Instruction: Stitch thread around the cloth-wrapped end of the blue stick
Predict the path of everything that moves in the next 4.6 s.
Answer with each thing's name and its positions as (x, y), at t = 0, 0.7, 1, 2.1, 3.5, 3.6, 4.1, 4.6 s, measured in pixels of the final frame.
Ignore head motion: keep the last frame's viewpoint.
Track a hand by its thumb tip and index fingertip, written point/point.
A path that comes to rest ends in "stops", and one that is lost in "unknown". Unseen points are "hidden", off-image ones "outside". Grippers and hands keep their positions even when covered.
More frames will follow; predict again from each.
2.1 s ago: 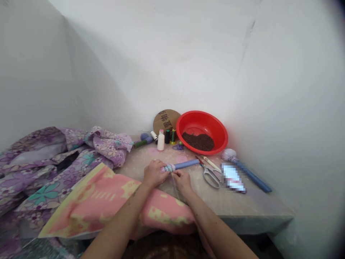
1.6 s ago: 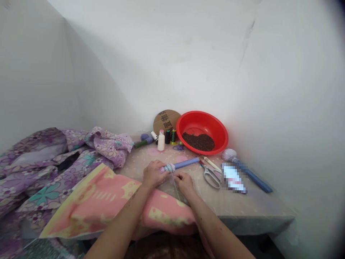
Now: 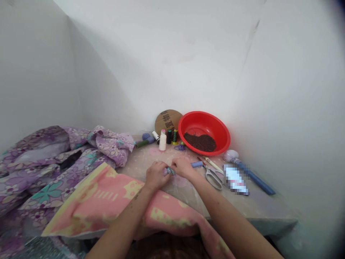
needle with white thread: (172, 166) (172, 165) (172, 165) (209, 131) (193, 152) (188, 158) (178, 170) (188, 149)
right hand: (172, 166)/(173, 167) (173, 165)/(173, 167) (173, 165)/(172, 168) (212, 126)/(210, 128) (195, 151)/(194, 151) (189, 158)/(187, 158) (179, 172)/(178, 173) (189, 150)/(189, 153)

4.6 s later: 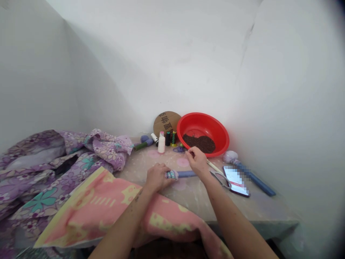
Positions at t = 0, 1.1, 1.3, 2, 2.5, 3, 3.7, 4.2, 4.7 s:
needle with white thread: (187, 152) (189, 148) (188, 146) (188, 146) (194, 148) (182, 165) (179, 170) (177, 177) (185, 175)
left hand: (176, 179)/(171, 173) (174, 176)/(170, 173) (173, 173)/(170, 172) (173, 176)/(170, 173) (174, 172)/(172, 174) (174, 169)/(173, 171) (175, 178)/(171, 175) stops
right hand: (188, 153)/(188, 155) (191, 147)/(191, 150) (190, 145)/(191, 149) (191, 145)/(191, 149) (196, 148)/(196, 152) (184, 165)/(183, 167) (182, 170)/(178, 166) (178, 179)/(176, 181) (188, 177)/(186, 179)

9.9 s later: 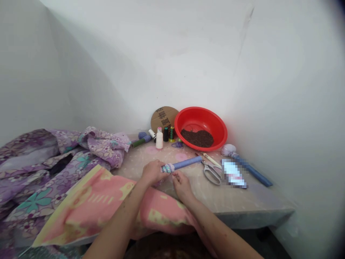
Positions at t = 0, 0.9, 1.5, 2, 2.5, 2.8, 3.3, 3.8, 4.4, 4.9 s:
blue stick with cloth-wrapped end: (181, 164) (181, 165) (182, 167) (183, 169) (182, 172) stops
needle with white thread: hidden (172, 171) (177, 166) (169, 165) (171, 156) (194, 133) (177, 161) (173, 163) (179, 158) (172, 169)

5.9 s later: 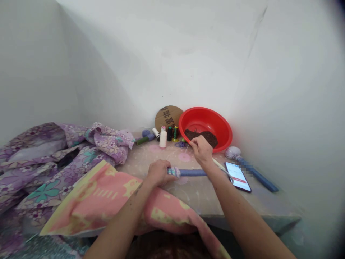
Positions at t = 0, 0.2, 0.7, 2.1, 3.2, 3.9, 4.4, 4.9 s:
blue stick with cloth-wrapped end: (187, 173) (186, 172) (185, 170) (205, 168) (184, 170) (182, 163) stops
needle with white thread: (190, 143) (190, 143) (190, 143) (192, 157) (177, 171) (175, 170) stops
left hand: (176, 178)/(170, 170) (176, 178)/(170, 170) (176, 175)/(171, 170) (181, 179)/(199, 174) (168, 175)/(169, 164) (169, 169)/(168, 163) stops
right hand: (192, 142)/(191, 144) (192, 142)/(191, 143) (193, 142)/(192, 144) (189, 157)/(188, 159) (178, 171)/(177, 175) (177, 171)/(174, 170) (176, 173)/(172, 169) (176, 174)/(171, 169)

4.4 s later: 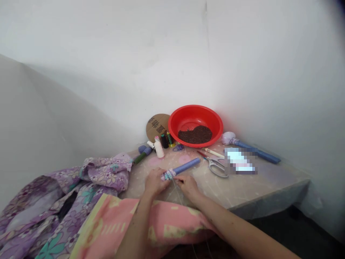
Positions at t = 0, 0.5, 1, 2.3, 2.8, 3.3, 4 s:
needle with white thread: (174, 179) (174, 179) (174, 179) (173, 180) (173, 180) (171, 174) (166, 173)
left hand: (169, 180)/(167, 173) (168, 181)/(167, 173) (168, 180)/(167, 173) (167, 181)/(164, 171) (168, 181)/(162, 163) stops
right hand: (178, 181)/(173, 178) (178, 182)/(172, 178) (178, 182)/(173, 179) (176, 180)/(176, 180) (175, 179)/(175, 182) (175, 173)/(173, 173) (167, 172)/(168, 172)

